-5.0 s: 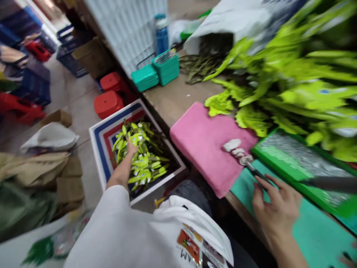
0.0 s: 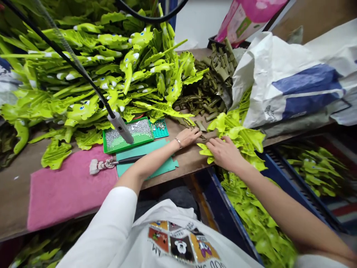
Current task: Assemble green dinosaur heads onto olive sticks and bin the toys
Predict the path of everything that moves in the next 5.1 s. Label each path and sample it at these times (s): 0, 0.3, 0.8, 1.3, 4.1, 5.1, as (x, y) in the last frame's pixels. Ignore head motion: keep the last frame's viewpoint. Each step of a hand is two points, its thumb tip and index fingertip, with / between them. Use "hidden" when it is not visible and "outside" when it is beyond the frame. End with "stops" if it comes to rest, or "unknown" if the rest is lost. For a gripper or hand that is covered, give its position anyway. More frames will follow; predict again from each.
bunch of green dinosaur head shells: (237, 138) (237, 135) (176, 143) stops
olive slotted plastic stick: (200, 131) (203, 120) hidden hidden hidden hidden
bunch of olive sticks: hidden hidden outside outside outside (5, 174)
green dinosaur head half-shell: hidden hidden hidden (186, 142) (149, 164) (160, 160)
left hand: (194, 136)/(200, 134) (194, 123)/(204, 116) (151, 162)/(157, 157) (99, 177)/(104, 171) outside (150, 178)/(150, 165)
right hand: (214, 150)/(207, 150) (218, 154)/(211, 153) (177, 141)/(175, 136) (183, 139)/(170, 136) (136, 181)/(121, 173) (156, 160)/(155, 158)

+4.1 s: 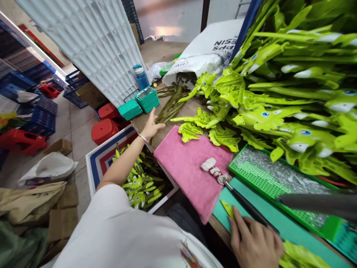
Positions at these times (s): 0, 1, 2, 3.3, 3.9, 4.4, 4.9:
bunch of olive sticks: (169, 108) (177, 114) stops
green dinosaur head half-shell: (284, 249) outside outside (224, 137) (225, 133) stops
olive slotted plastic stick: hidden (224, 200) (228, 200) (200, 119) (207, 113) stops
green dinosaur head half-shell: hidden hidden hidden outside outside (291, 265) (290, 261)
olive slotted plastic stick: hidden hidden hidden hidden (168, 115) (212, 151) (252, 219)
left hand: (165, 125)/(160, 108) (262, 258)/(280, 247) (269, 250)/(285, 241) (210, 127)/(218, 124) (172, 114)/(164, 111) (189, 178)/(181, 138) (226, 215)/(240, 199)
right hand: (234, 223)/(241, 207) outside outside/(300, 256) outside (239, 231)/(232, 218) outside (265, 246)/(260, 246)

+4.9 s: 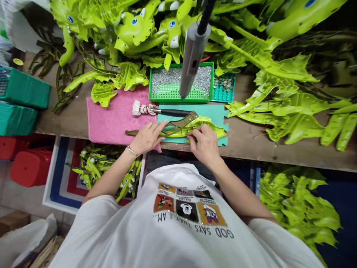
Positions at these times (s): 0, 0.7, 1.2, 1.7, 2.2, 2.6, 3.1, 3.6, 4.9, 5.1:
green dinosaur head half-shell: (201, 130) (201, 130) (202, 130) (202, 130) (204, 130) (195, 128) (134, 75) (132, 67) stops
olive slotted plastic stick: (165, 127) (161, 128) (161, 129) (158, 133) (160, 132) (148, 125) (95, 72) (98, 59) stops
green dinosaur head half-shell: hidden hidden hidden hidden hidden hidden (282, 114) (236, 131) (209, 127) (210, 128)
left hand: (165, 138)/(166, 120) (159, 136)/(170, 125) (188, 135)/(194, 123) (189, 138)/(193, 127) (192, 140)/(197, 124) (174, 135)/(182, 123) (115, 80)/(119, 69) unknown
right hand: (189, 134)/(189, 137) (205, 139)/(196, 129) (204, 138)/(195, 129) (205, 139)/(195, 132) (202, 140)/(193, 132) (238, 136)/(229, 119) (254, 122)/(255, 116) (213, 140)/(205, 132) (210, 138)/(211, 136) (212, 138)/(209, 132)

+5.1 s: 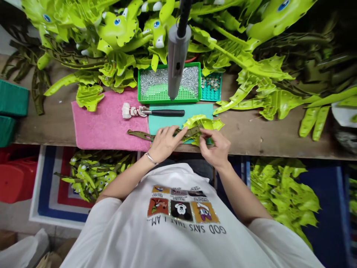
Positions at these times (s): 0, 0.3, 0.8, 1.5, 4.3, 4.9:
olive slotted plastic stick: (165, 137) (158, 140) (157, 138) (157, 135) hidden hidden
right hand: (202, 137)/(199, 131) (202, 139)/(198, 130) (200, 141)/(193, 130) (199, 142)/(191, 129) (196, 144)/(188, 140) (196, 142)/(195, 138)

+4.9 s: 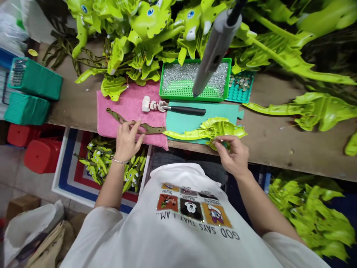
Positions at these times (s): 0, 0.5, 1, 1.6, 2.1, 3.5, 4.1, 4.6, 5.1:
green dinosaur head half-shell: (218, 131) (217, 131) (221, 129) (221, 129) (220, 130) (117, 24) hidden hidden hidden
olive slotted plastic stick: (136, 125) (140, 127) (175, 135) (175, 132) (175, 129) (88, 44) (89, 41) stops
green dinosaur head half-shell: (315, 111) (315, 111) (315, 111) (315, 111) (315, 111) (300, 110) (291, 114) (230, 130) (229, 130)
olive slotted plastic stick: hidden hidden hidden hidden hidden hidden hidden (148, 117) (155, 131)
left hand: (146, 135)/(144, 123) (158, 132)/(158, 118) (196, 142)/(201, 130) (197, 141)/(204, 127) (199, 139)/(205, 126) (96, 48)/(93, 30) unknown
right hand: (217, 143)/(216, 139) (222, 145)/(216, 136) (221, 143)/(218, 128) (212, 144)/(215, 129) (212, 143)/(212, 130) (263, 119)/(259, 116) (265, 121)/(265, 109) (210, 139)/(205, 126) (228, 141)/(224, 137)

